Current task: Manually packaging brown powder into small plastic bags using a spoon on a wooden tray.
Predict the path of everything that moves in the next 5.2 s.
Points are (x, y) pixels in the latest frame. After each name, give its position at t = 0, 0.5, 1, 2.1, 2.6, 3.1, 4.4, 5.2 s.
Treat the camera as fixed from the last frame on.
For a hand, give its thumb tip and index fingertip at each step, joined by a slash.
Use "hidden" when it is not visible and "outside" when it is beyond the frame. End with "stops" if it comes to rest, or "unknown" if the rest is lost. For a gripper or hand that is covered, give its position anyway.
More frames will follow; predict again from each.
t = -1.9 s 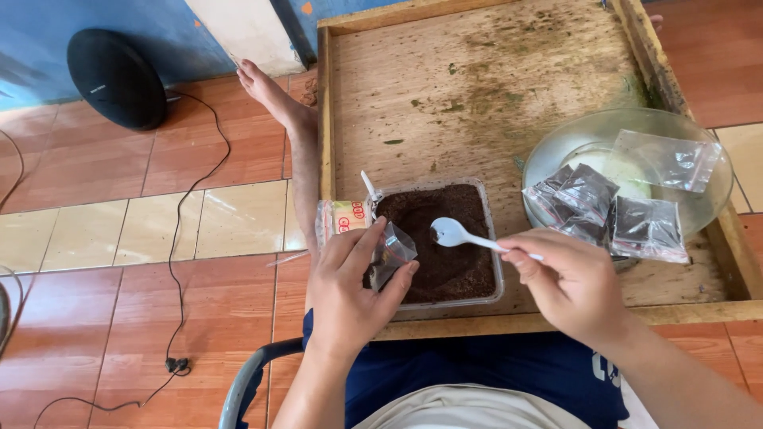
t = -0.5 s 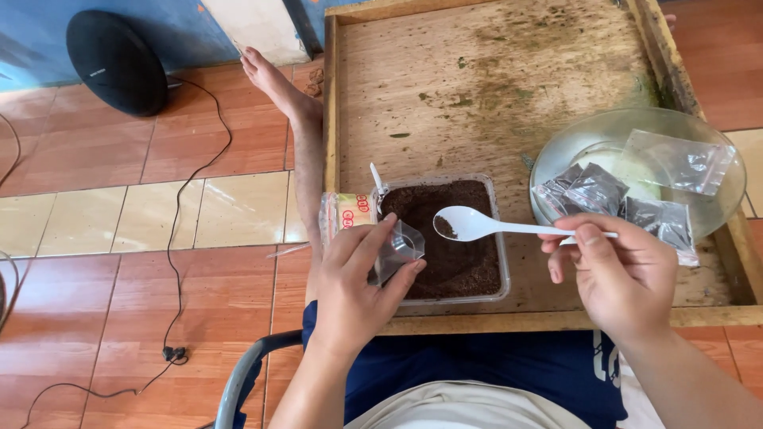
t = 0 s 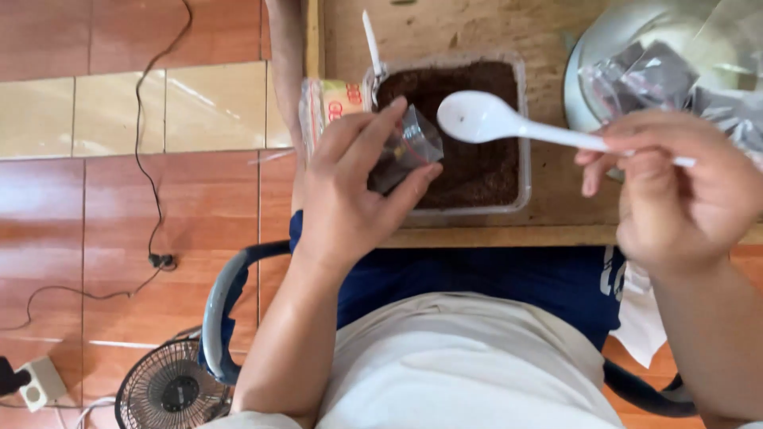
white plastic spoon: (548, 133) (522, 135) (491, 165) (530, 129) (486, 175) (483, 152) (472, 164) (481, 166)
small clear zip bag, partly filled with powder: (405, 148) (403, 150) (417, 149) (377, 134) (420, 153) (309, 139) (238, 189) (269, 174)
left hand: (435, 163)/(400, 99) (431, 161)/(392, 102) (444, 160)/(415, 99) (410, 160)/(371, 91) (447, 178)/(415, 112) (312, 164)/(310, 87) (235, 191)/(219, 148) (254, 164)/(253, 139)
right hand: (634, 155)/(605, 143) (590, 136)/(567, 133) (567, 198)/(548, 183) (600, 143)/(579, 132) (567, 210)/(542, 202) (532, 184)/(516, 172) (519, 185)/(503, 161) (536, 210)/(523, 185)

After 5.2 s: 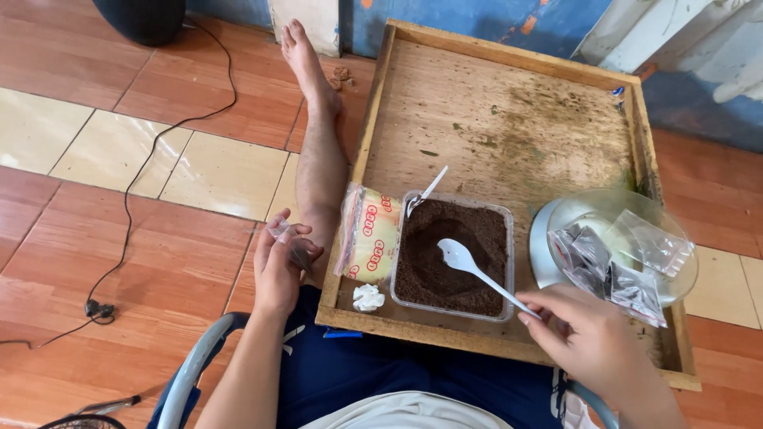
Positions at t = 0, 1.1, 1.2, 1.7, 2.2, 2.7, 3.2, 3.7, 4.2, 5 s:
white plastic spoon: (486, 279) (475, 258) (473, 269) (482, 265) (469, 265) (473, 261) (468, 258) (477, 262) (471, 260) (492, 283)
small clear zip bag, partly filled with powder: (293, 245) (251, 214) (245, 214) (254, 215) (265, 217) (265, 217) (267, 219) (269, 221) (274, 221) (278, 225)
left hand: (288, 233)/(289, 213) (258, 206)/(248, 184) (258, 204)/(246, 185) (270, 215)/(259, 188) (281, 222)/(270, 194) (282, 225)/(270, 195) (284, 226)/(271, 195) (286, 227)/(276, 197) (290, 226)/(279, 198) (297, 231)/(286, 199)
right hand: (525, 320)/(517, 299) (492, 290)/(481, 278) (495, 295)/(482, 283) (502, 288)/(490, 278) (491, 290)/(481, 277) (493, 287)/(481, 274) (489, 288)/(476, 274) (504, 290)/(489, 278) (493, 282)/(479, 274) (527, 295)/(508, 284)

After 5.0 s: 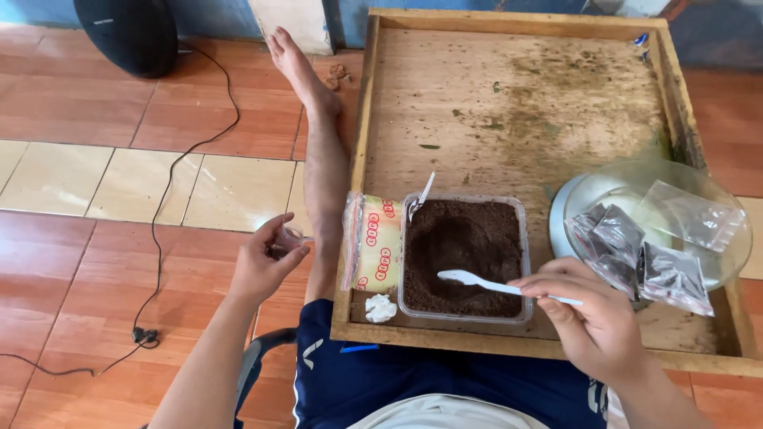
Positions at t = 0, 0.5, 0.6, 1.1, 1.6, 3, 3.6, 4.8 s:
white plastic spoon: (501, 287) (504, 291) (498, 294) (514, 287) (507, 293) (522, 268) (519, 272) (515, 277)
right hand: (539, 298)/(518, 286) (545, 301)/(523, 293) (536, 304)/(517, 294) (558, 294)/(538, 292) (542, 305)/(525, 301) (543, 274)/(532, 271) (528, 294)/(524, 288) (541, 299)/(532, 291)

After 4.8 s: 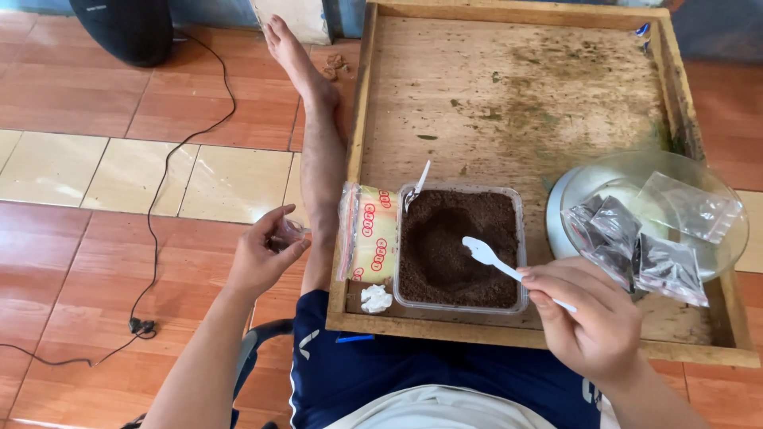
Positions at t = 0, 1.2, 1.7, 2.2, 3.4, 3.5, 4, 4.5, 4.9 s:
white plastic spoon: (511, 272) (490, 268) (484, 262) (483, 269) (476, 261) (457, 269) (502, 291) (481, 278) (495, 250)
right hand: (537, 294)/(528, 286) (508, 291)/(501, 282) (500, 290)/(496, 280) (498, 295)/(495, 283) (493, 285)/(485, 280) (479, 295)/(468, 286) (539, 298)/(521, 295) (511, 292)/(494, 289) (519, 273)/(508, 265)

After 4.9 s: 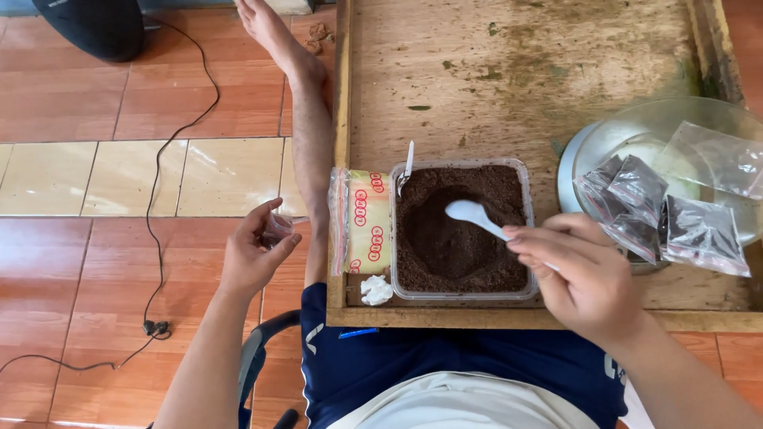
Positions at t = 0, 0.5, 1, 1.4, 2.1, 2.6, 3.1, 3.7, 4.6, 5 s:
white plastic spoon: (496, 231) (480, 254) (547, 255) (498, 242) (492, 204) (489, 200) (492, 219) (481, 227) (474, 221) (486, 214)
right hand: (525, 255)/(512, 247) (510, 272)/(496, 265) (574, 265)/(562, 256) (516, 232)/(504, 240) (513, 177)/(507, 185) (504, 179)/(497, 191) (497, 205)/(490, 208) (482, 216)/(480, 220) (480, 216)/(478, 217) (507, 215)/(498, 217)

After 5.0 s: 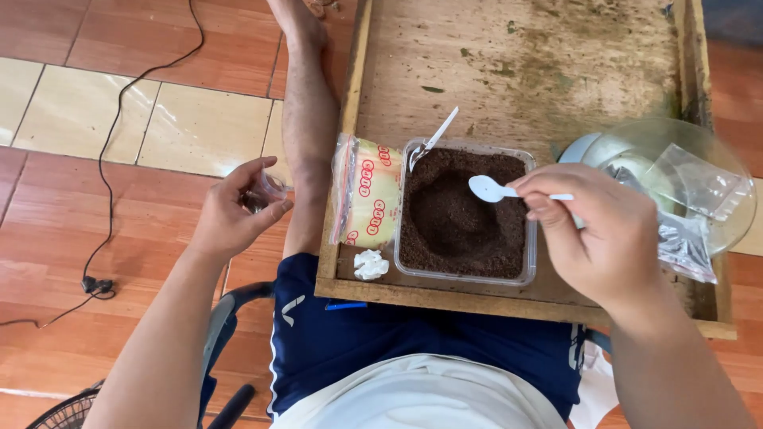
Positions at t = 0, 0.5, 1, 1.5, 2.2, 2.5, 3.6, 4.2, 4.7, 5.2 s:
white plastic spoon: (515, 193) (531, 214) (526, 241) (484, 247) (532, 226) (516, 221) (531, 215) (519, 224) (550, 210) (579, 231)
small clear zip bag, partly filled with powder: (265, 191) (268, 191) (273, 189) (278, 198) (296, 197) (293, 190) (269, 166) (295, 177) (258, 155) (454, 218)
left hand: (286, 202)/(274, 161) (291, 203)/(278, 163) (299, 201)/(283, 165) (306, 208)/(294, 169) (315, 208)/(311, 172) (305, 191)/(303, 165) (271, 154)/(278, 138) (300, 168)/(301, 152) (294, 169)/(270, 111) (478, 236)/(472, 177)
right hand: (540, 195)/(525, 198) (567, 220)/(543, 220) (559, 259)/(540, 257) (521, 260)/(508, 257) (561, 237)/(552, 234) (544, 249)/(535, 234) (568, 245)/(555, 231) (553, 235)/(539, 225) (604, 221)/(583, 213) (632, 260)/(612, 242)

